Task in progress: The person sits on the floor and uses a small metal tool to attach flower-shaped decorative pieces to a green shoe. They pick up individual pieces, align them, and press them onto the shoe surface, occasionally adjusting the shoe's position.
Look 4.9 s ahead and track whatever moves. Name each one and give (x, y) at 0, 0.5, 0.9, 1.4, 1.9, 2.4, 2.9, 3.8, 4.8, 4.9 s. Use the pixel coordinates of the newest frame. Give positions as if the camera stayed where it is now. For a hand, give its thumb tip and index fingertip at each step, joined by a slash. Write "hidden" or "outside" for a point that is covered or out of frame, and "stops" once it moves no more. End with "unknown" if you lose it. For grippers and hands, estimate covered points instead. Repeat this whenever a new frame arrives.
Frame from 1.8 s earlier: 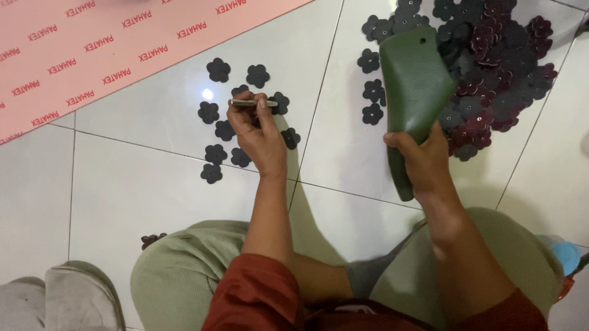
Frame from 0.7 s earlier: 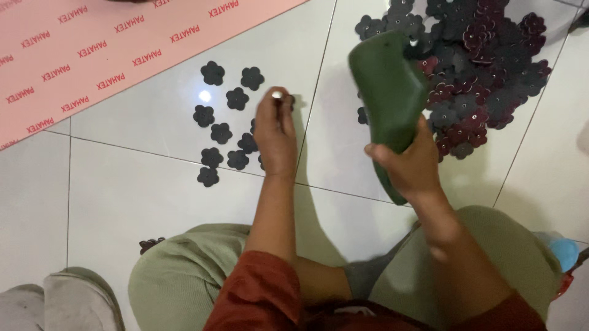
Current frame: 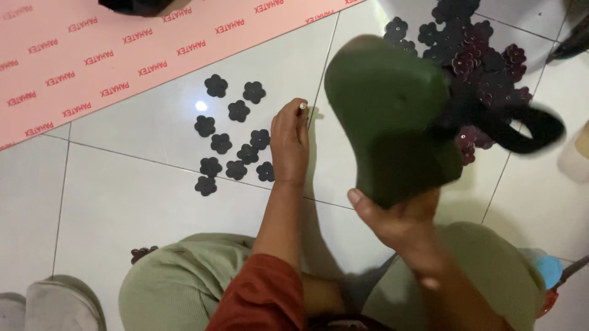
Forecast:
green shoe last: (391, 124) (407, 103) (445, 100) (429, 104) (417, 106) (412, 109) (407, 111) (356, 112) (426, 138) (416, 130)
metal punch tool: (303, 108) (344, 104) (240, 78) (273, 82) (261, 96) (264, 96) (267, 91) (291, 89) (208, 102) (183, 112)
dark flower piece: (254, 92) (254, 92) (270, 95) (289, 98) stops
left hand: (305, 115)/(302, 103) (346, 114)/(344, 99) (253, 78)/(244, 67) (283, 87)/(277, 77) (268, 95)/(257, 85) (272, 93)/(261, 85) (279, 94)/(271, 82) (293, 98)/(288, 83) (218, 99)/(206, 86) (195, 111)/(180, 100)
right hand: (347, 190)/(381, 136) (379, 152)/(401, 124) (415, 134)/(422, 116) (403, 137)/(410, 124) (393, 142)/(403, 130) (389, 145)/(399, 130) (384, 147)/(396, 129) (339, 181)/(370, 136) (437, 158)/(399, 148) (442, 148)/(392, 140)

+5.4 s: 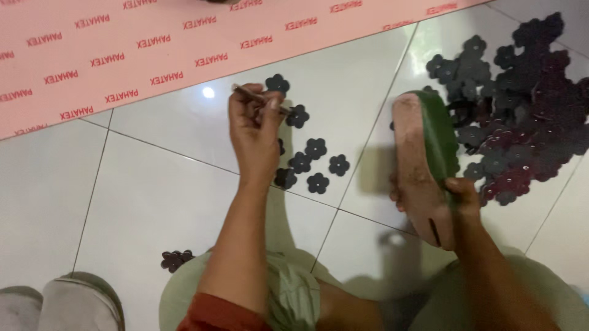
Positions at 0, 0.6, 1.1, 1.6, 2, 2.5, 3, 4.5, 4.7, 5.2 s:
green shoe last: (425, 158) (426, 160) (426, 161) (425, 160) (443, 145) (396, 113) (343, 128) (371, 131) stops
metal punch tool: (260, 99) (275, 103) (277, 105) (291, 106) (315, 110) (322, 109) hidden (258, 91) stops
left hand: (275, 101)/(262, 89) (285, 106)/(278, 96) (287, 107)/(279, 98) (298, 115)/(297, 106) (311, 119)/(311, 106) (316, 117)/(319, 105) (314, 121)/(318, 104) (267, 88)/(265, 84) stops
right hand: (448, 183)/(399, 165) (451, 179)/(397, 173) (449, 183)/(404, 165) (424, 187)/(406, 181) (392, 219)/(428, 174) (350, 185)/(360, 143) (345, 186)/(374, 136) (360, 173)/(399, 131) stops

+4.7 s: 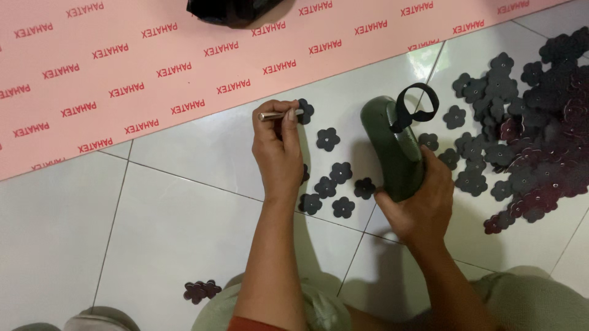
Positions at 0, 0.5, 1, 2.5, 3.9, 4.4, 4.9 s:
green shoe last: (394, 149) (393, 150) (393, 150) (412, 129) (398, 141) stops
metal punch tool: (281, 115) (283, 115) (291, 112) (284, 104) (279, 116) (279, 117) (308, 122)
dark flower piece: (303, 111) (303, 111) (308, 117) (386, 89) stops
left hand: (289, 113)/(286, 107) (292, 113)/(290, 107) (304, 112)/(301, 108) (293, 105)/(294, 101) (288, 113)/(285, 110) (289, 114)/(286, 112) (310, 127)/(312, 120)

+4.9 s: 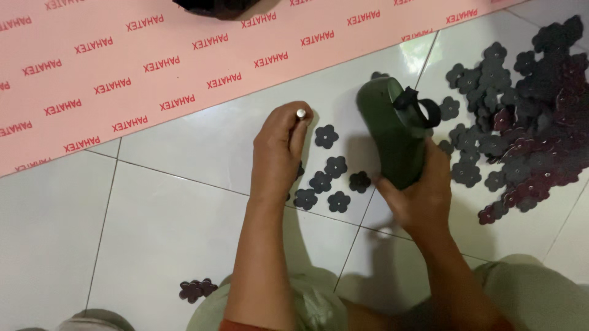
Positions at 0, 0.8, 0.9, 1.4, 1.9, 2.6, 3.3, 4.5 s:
green shoe last: (393, 133) (325, 131) (343, 120) (337, 158) (352, 151) (334, 156) (431, 140) (418, 142)
metal punch tool: (301, 115) (275, 111) (271, 110) (254, 107) (241, 114) (240, 111) (278, 134) (264, 107)
dark flower piece: hidden hidden hidden (278, 141) (270, 126) (279, 124) hidden hidden
dark flower piece: (299, 169) (299, 169) (299, 169) (299, 169) (299, 169) (299, 169) (295, 163) (293, 121)
left hand: (303, 120)/(305, 113) (308, 120)/(312, 102) (309, 115)/(308, 98) (270, 117)/(268, 116) (244, 109)/(242, 92) (241, 105)/(239, 89) (292, 172)/(273, 149) (270, 108)/(268, 92)
right hand: (377, 181)/(423, 135) (336, 189)/(364, 128) (341, 186)/(383, 125) (342, 206)/(370, 148) (348, 200)/(382, 149) (334, 201)/(367, 144) (408, 184)/(451, 142) (394, 185)/(447, 147)

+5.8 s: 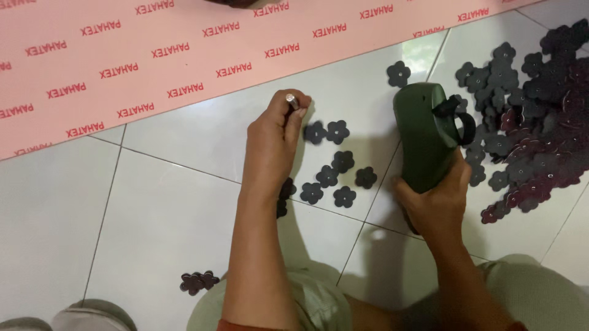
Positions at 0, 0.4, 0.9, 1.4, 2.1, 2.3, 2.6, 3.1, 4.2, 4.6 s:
green shoe last: (426, 140) (424, 139) (423, 139) (422, 138) (422, 138) (424, 137) (523, 173) (380, 154) (470, 153) (450, 153)
metal punch tool: (293, 102) (295, 110) (302, 114) (304, 112) (328, 125) (333, 132) (337, 135) hidden (333, 129) (341, 157)
left hand: (300, 111)/(304, 103) (302, 113)/(304, 108) (311, 121)/(313, 119) (314, 121)/(316, 120) (325, 137)/(330, 129) (329, 140)/(334, 132) (330, 140)/(337, 135) (326, 141)/(330, 132) (340, 143)/(339, 140) (350, 162)/(344, 162)
right hand: (398, 184)/(454, 143) (395, 181)/(451, 147) (396, 182)/(452, 146) (395, 182)/(454, 146) (394, 181)/(453, 146) (398, 184)/(450, 143) (399, 232)/(427, 184) (367, 219)/(393, 164) (446, 197)/(493, 154) (426, 193)/(480, 166)

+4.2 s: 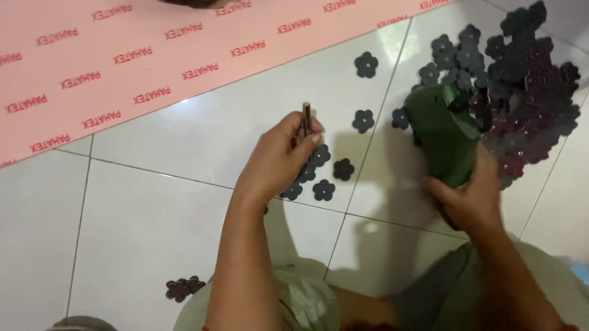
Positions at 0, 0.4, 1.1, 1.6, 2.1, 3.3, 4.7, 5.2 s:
green shoe last: (445, 138) (426, 139) (421, 140) (420, 139) (420, 138) (409, 145) (396, 133) (396, 134)
metal punch tool: (306, 124) (318, 151) (287, 120) (289, 122) (310, 135) (296, 116) (277, 107) (275, 107)
dark flower piece: (319, 154) (317, 149) (314, 139) (313, 139) (317, 142) (312, 131) hidden hidden
dark flower piece: (306, 172) (306, 172) (306, 172) (306, 172) (306, 172) (306, 172) (302, 125) (301, 126)
left hand: (314, 137)/(313, 135) (326, 156)/(321, 156) (296, 120)/(296, 115) (298, 124)/(297, 118) (316, 142)/(318, 137) (306, 124)/(310, 119) (284, 109)/(287, 96) (283, 108)/(286, 97)
right hand: (425, 183)/(466, 137) (406, 181)/(455, 150) (402, 179)/(449, 150) (401, 180)/(450, 146) (402, 179)/(450, 151) (386, 202)/(424, 153) (385, 178)/(426, 139) (385, 180)/(427, 139)

